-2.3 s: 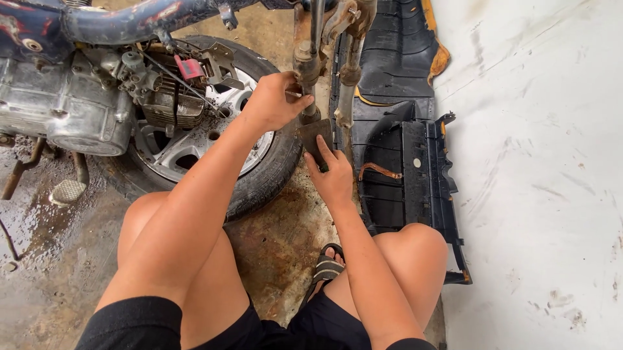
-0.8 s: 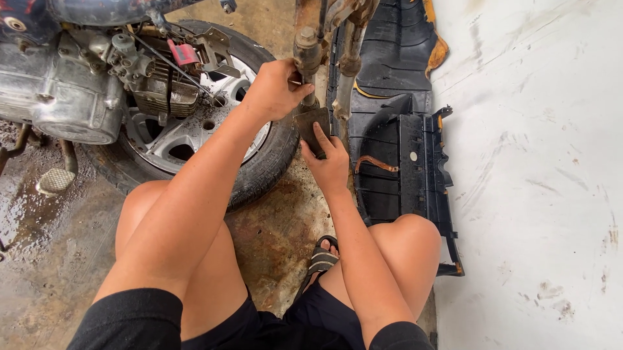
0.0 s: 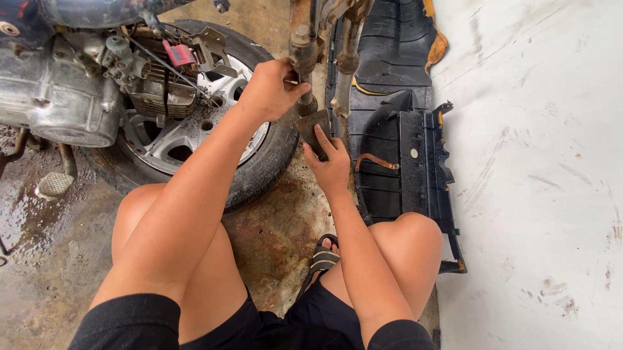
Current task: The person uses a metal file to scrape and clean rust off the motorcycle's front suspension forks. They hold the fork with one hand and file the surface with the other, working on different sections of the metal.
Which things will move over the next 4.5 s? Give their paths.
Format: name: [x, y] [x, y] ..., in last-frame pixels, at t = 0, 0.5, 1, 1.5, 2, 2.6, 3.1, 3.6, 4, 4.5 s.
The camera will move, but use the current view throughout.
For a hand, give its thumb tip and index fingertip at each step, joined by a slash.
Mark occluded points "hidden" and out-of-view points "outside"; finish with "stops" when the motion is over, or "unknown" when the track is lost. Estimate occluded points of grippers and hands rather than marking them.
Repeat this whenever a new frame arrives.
green-handled metal scraper: [315, 131] [315, 130] [316, 130] [312, 125] [316, 127] [336, 129] [355, 122] [370, 121] [367, 127] [367, 119]
rusty motorcycle front fork: [309, 48] [307, 49] [308, 49] [310, 50] [311, 48] [335, 47] [359, 25] [361, 24] [365, 25] [365, 30]
left hand: [307, 84]/[305, 73] [305, 85]/[304, 75] [306, 86]/[304, 75] [308, 87]/[306, 76] [309, 83]/[306, 71] [337, 79]/[329, 64] [351, 56]/[343, 38] [359, 55]/[345, 40] [350, 65]/[336, 42] [298, 89]/[288, 65]
right hand: [306, 147]/[316, 127] [306, 144]/[316, 126] [306, 144]/[318, 126] [303, 140]/[314, 121] [305, 141]/[318, 122] [323, 140]/[340, 121] [344, 131]/[357, 117] [381, 113]/[377, 114] [376, 119]/[384, 114] [351, 132]/[369, 110]

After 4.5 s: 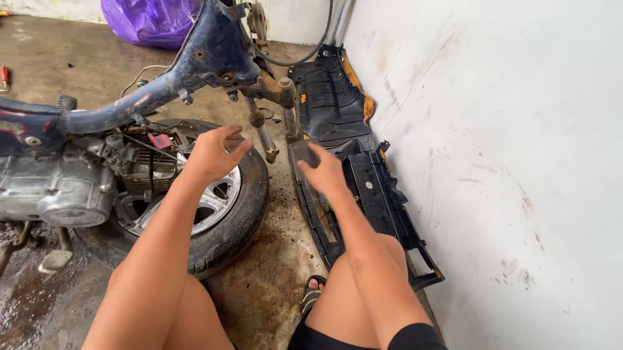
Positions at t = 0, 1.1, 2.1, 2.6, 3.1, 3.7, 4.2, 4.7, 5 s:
green-handled metal scraper: [306, 156] [322, 131] [316, 140] [312, 140] [321, 141] [312, 143] [311, 143] [310, 141] [308, 125]
left hand: [247, 142]/[239, 129] [289, 122]/[270, 117] [296, 116]/[287, 113] [296, 114]/[285, 113] [296, 117]/[284, 116] [295, 123]/[286, 118] [294, 122]/[283, 120] [294, 123]/[285, 116] [294, 125]/[285, 115]
right hand: [295, 166]/[307, 149] [316, 150]/[325, 117] [305, 147]/[312, 128] [302, 145]/[310, 127] [310, 148]/[320, 128] [301, 151]/[312, 128] [299, 149]/[312, 128] [298, 147]/[311, 127] [296, 124]/[309, 112]

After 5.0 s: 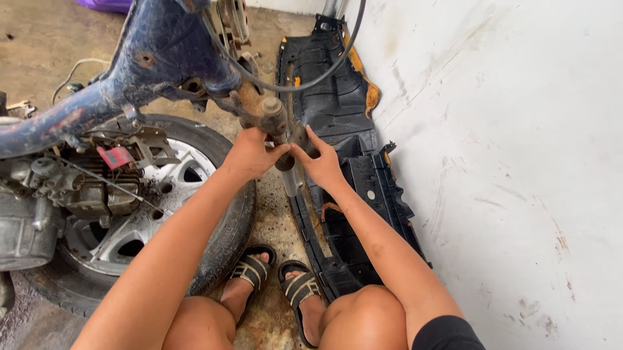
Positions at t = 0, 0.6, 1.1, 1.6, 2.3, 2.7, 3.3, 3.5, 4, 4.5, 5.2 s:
green-handled metal scraper: [305, 143] [310, 162] [310, 165] [304, 166] [311, 166] [309, 165] [312, 164] [310, 166] [305, 167] [311, 167] [306, 165]
right hand: [289, 145]/[306, 124] [295, 174]/[307, 144] [293, 175]/[304, 147] [288, 177]/[300, 144] [295, 176]/[304, 146] [294, 176]/[304, 145] [298, 177]/[307, 145] [296, 177]/[305, 144] [289, 178]/[299, 145] [296, 180]/[306, 148] [292, 178]/[302, 143]

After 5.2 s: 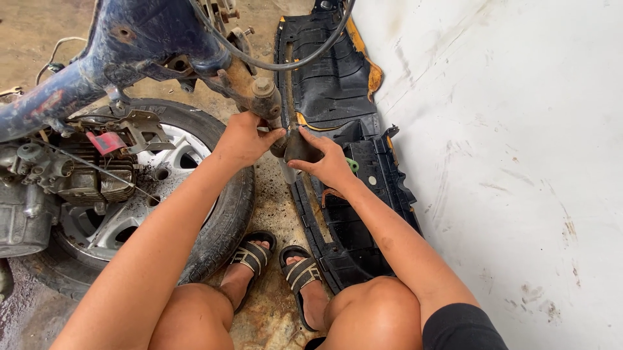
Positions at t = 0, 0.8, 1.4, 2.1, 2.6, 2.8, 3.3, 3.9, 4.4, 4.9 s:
green-handled metal scraper: [304, 149] [315, 138] [308, 145] [303, 138] [309, 146] [308, 145] [306, 141] [307, 142] [305, 142] [291, 155]
rusty motorcycle front fork: [266, 103] [268, 95] [271, 93] [275, 93] [276, 93] [275, 92] [276, 94] [276, 95] [271, 102] [258, 116]
left hand: [280, 127]/[271, 114] [285, 122]/[272, 110] [287, 118]/[273, 108] [289, 119]/[281, 117] [290, 119]/[280, 117] [290, 119]/[279, 115] [291, 120]/[280, 113] [289, 121]/[280, 115] [286, 132]/[279, 125] [270, 147]/[269, 137]
right hand: [290, 162]/[299, 126] [296, 147]/[315, 117] [292, 157]/[308, 125] [286, 149]/[307, 119] [293, 156]/[311, 124] [292, 155]/[310, 123] [290, 152]/[308, 120] [292, 153]/[306, 123] [292, 150]/[302, 126] [280, 169]/[289, 132]

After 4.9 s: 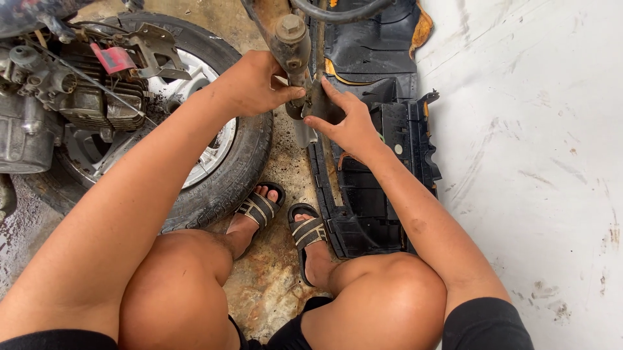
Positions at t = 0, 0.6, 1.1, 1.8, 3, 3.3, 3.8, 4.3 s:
green-handled metal scraper: [322, 105] [322, 107] [318, 105] [307, 113] [303, 111] [302, 107] [290, 107] [296, 110]
rusty motorcycle front fork: [292, 51] [287, 54] [286, 54] [266, 60] [265, 55] [266, 54] [252, 51] [248, 52]
left hand: [302, 92]/[301, 80] [297, 95]/[300, 79] [297, 93]/[297, 83] [281, 99]/[284, 78] [278, 99]/[282, 87] [282, 99]/[282, 90] [269, 109]/[266, 85] [270, 109]/[269, 98]
right hand: [307, 119]/[324, 77] [305, 122]/[320, 79] [303, 114]/[315, 80] [292, 128]/[302, 84] [289, 124]/[296, 87] [286, 122]/[291, 85] [273, 120]/[272, 84] [282, 128]/[279, 86]

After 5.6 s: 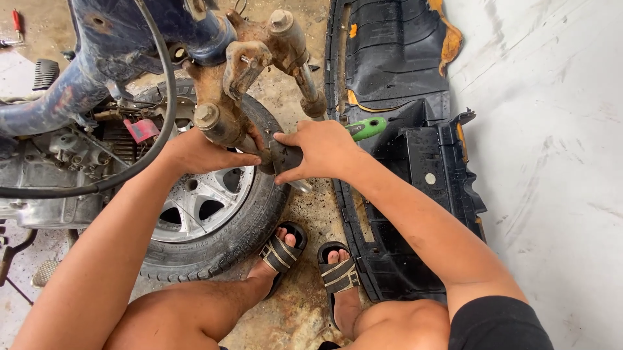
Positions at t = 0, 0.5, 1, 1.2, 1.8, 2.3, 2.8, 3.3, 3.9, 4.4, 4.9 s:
green-handled metal scraper: [289, 157] [302, 140] [301, 164] [300, 168] [285, 154] [297, 162] [300, 167] [298, 162] [292, 159] [295, 167] [291, 167]
right hand: [275, 185]/[278, 136] [284, 161]/[299, 120] [287, 179]/[286, 146] [285, 184]/[283, 147] [271, 173]/[269, 133] [281, 178]/[282, 138] [284, 183]/[287, 145] [283, 182]/[284, 141] [274, 169]/[284, 141] [279, 178]/[288, 146] [273, 178]/[286, 149]

